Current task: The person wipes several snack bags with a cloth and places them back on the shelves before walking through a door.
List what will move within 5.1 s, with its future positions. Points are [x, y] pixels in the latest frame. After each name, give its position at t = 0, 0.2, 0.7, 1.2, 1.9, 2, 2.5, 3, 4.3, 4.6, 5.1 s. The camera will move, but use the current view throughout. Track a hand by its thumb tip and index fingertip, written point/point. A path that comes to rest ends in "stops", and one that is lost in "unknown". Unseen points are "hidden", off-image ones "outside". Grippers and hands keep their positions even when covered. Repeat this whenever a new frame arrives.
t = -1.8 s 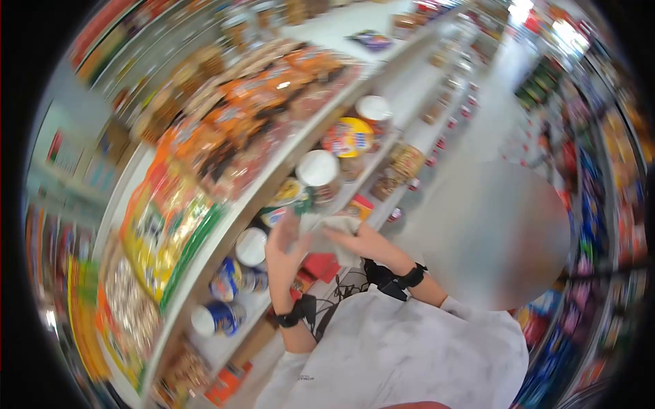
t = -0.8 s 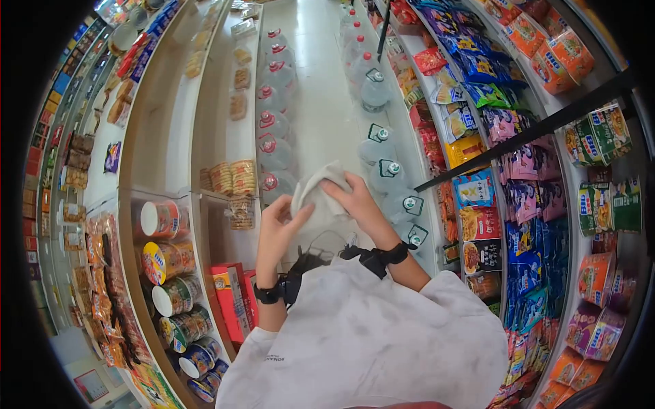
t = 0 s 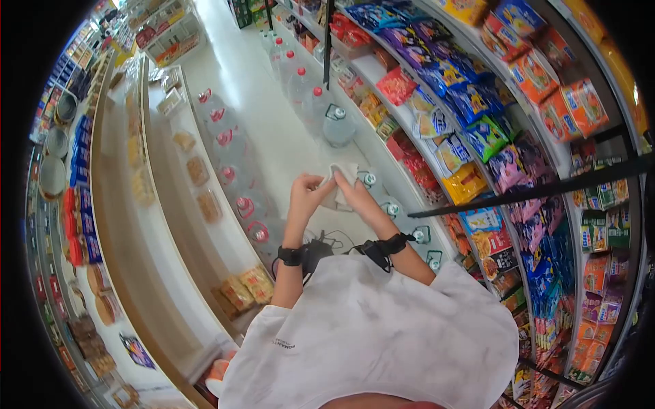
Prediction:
white cloth: [341, 186] [333, 147] [367, 81] [392, 83] [365, 85] [365, 82] [378, 98] [356, 93] [392, 60] [408, 63] [391, 129]
orange and black snack bag: hidden hidden hidden hidden hidden hidden [361, 63] [353, 69] [407, 51] [394, 71] [404, 110]
left hand: [331, 179]/[325, 181] [322, 137]/[320, 142] [344, 72]/[346, 79] [358, 75]/[365, 70] [364, 69]/[368, 67] [363, 68]/[367, 67] [360, 58]/[367, 60] [365, 53]/[370, 62] [406, 43]/[424, 55] [404, 64]/[405, 85] [438, 95]/[452, 107]
right hand: [338, 173]/[335, 169] [339, 139]/[338, 139] [371, 78]/[371, 80] [392, 80]/[394, 85] [370, 83]/[368, 90] [371, 81]/[368, 88] [376, 87]/[380, 97] [353, 79]/[352, 85] [387, 49]/[408, 65] [402, 55]/[414, 70] [394, 112]/[410, 122]

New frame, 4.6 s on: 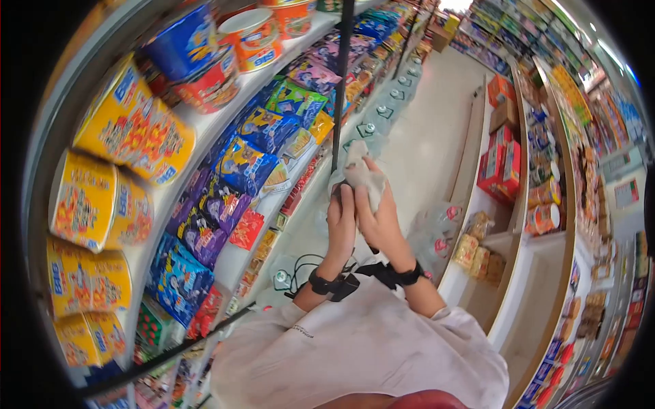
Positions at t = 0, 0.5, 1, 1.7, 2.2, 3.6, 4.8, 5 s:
white cloth: [359, 179] [433, 172] [509, 154] [512, 111] [528, 105] [595, 148] [556, 158] [542, 163]
orange and black snack bag: [348, 199] [440, 162] [536, 134] [522, 84] [533, 82] [595, 154] [599, 158] [599, 158]
left hand: [342, 190]/[352, 183] [386, 138]/[371, 126] [495, 121]/[498, 124] [504, 99]/[495, 88] [518, 91]/[515, 87] [590, 152]/[592, 151] [560, 155]/[558, 165] [550, 168]/[545, 176]
right hand: [360, 187]/[356, 172] [423, 174]/[415, 160] [499, 165]/[509, 145] [507, 103]/[506, 103] [521, 97]/[525, 101] [591, 146]/[598, 149] [556, 155]/[556, 162] [539, 156]/[540, 161]

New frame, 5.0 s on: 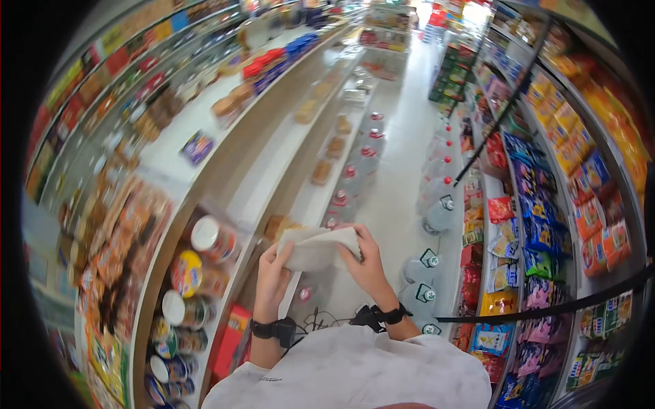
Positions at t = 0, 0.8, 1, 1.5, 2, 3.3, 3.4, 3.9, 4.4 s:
white cloth: [317, 247] [438, 172] [425, 150] [445, 151] [484, 178] [499, 192] [499, 193] [500, 183] [475, 167]
left hand: [289, 244]/[296, 237] [432, 175]/[435, 167] [420, 146]/[423, 141] [442, 145]/[442, 146] [469, 166]/[468, 173] [498, 171]/[500, 174] [499, 172]/[501, 175] [490, 171]/[496, 181] [482, 151]/[485, 158]
right hand: [339, 246]/[340, 236] [439, 172]/[447, 163] [425, 149]/[427, 149] [447, 143]/[446, 149] [486, 175]/[486, 181] [505, 192]/[505, 189] [505, 192]/[505, 190] [503, 180]/[504, 184] [476, 165]/[478, 171]

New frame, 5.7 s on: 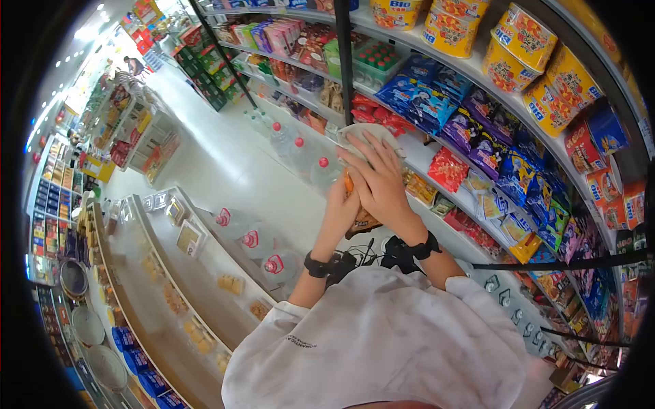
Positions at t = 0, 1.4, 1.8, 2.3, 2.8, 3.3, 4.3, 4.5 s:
white cloth: [368, 140] [430, 178] [416, 176] [322, 271] [299, 299] [310, 329] [325, 260] [381, 258]
orange and black snack bag: [358, 199] [408, 171] [404, 193] [355, 309] [325, 335] [311, 345] [363, 272] [374, 293]
left hand: [361, 184]/[361, 174] [404, 161]/[394, 155] [407, 197]/[378, 184] [318, 307]/[311, 282] [292, 341]/[308, 318] [278, 356]/[268, 327] [377, 276]/[349, 267] [359, 297]/[342, 280]
right hand: [355, 172]/[344, 151] [434, 185]/[423, 186] [428, 206]/[414, 173] [336, 290]/[315, 266] [314, 311]/[301, 296] [312, 349]/[302, 331] [364, 252]/[343, 259] [382, 275]/[362, 264]

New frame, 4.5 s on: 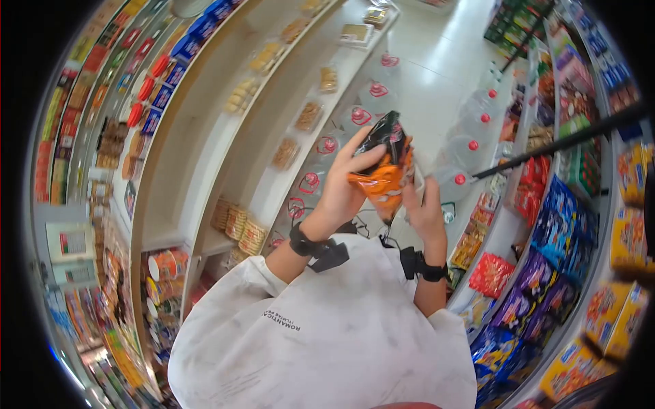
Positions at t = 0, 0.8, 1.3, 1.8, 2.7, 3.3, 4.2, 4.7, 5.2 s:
white cloth: [417, 182] [266, 167] [205, 225] [184, 208] [195, 260] [166, 332] [165, 323] [143, 302] [144, 299]
orange and black snack bag: [384, 167] [262, 196] [194, 209] [183, 220] [188, 290] [188, 326] [160, 321] [153, 305] [138, 295]
left hand: [380, 144]/[391, 130] [229, 211]/[226, 199] [160, 228]/[161, 217] [146, 240]/[149, 232] [175, 297]/[172, 296] [188, 352]/[174, 349] [152, 347]/[145, 344] [142, 313]/[144, 307] [138, 311]/[134, 309]
right hand: [399, 184]/[404, 166] [264, 183]/[271, 174] [197, 239]/[205, 215] [192, 236]/[193, 221] [183, 255]/[194, 257] [163, 335]/[160, 325] [166, 332]/[165, 326] [147, 311]/[139, 298] [143, 308]/[142, 299]

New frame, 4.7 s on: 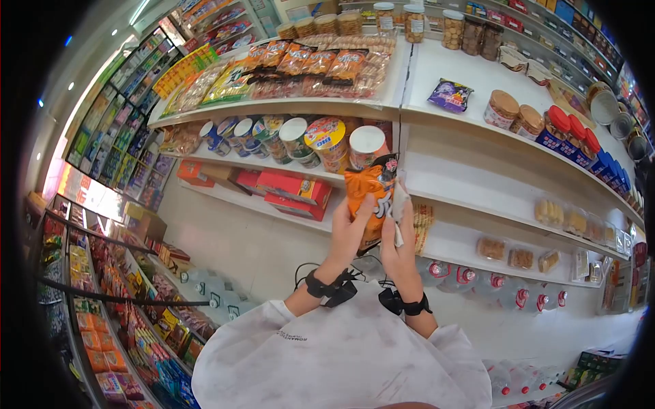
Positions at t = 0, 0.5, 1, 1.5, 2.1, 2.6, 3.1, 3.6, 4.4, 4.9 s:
white cloth: [399, 208] [368, 174] [313, 104] [326, 48] [312, 62] [318, 85] [380, 243] [431, 376] [515, 388] outside
orange and black snack bag: [370, 200] [346, 138] [317, 68] [326, 53] [335, 52] [337, 55] [337, 55] hidden hidden hidden
left hand: [370, 201]/[372, 191] [335, 156]/[320, 133] [289, 91]/[279, 75] [305, 62]/[300, 51] [312, 68]/[309, 58] [305, 74]/[297, 58] [366, 231]/[376, 221] [440, 368]/[440, 361] [521, 380]/[522, 377] outside
right hand: [384, 217]/[396, 189] [348, 169]/[359, 161] [305, 94]/[317, 93] [310, 55]/[329, 42] [305, 65]/[318, 52] [322, 77]/[329, 80] [378, 260]/[391, 243] [435, 386]/[443, 382] [512, 400]/[510, 404] outside

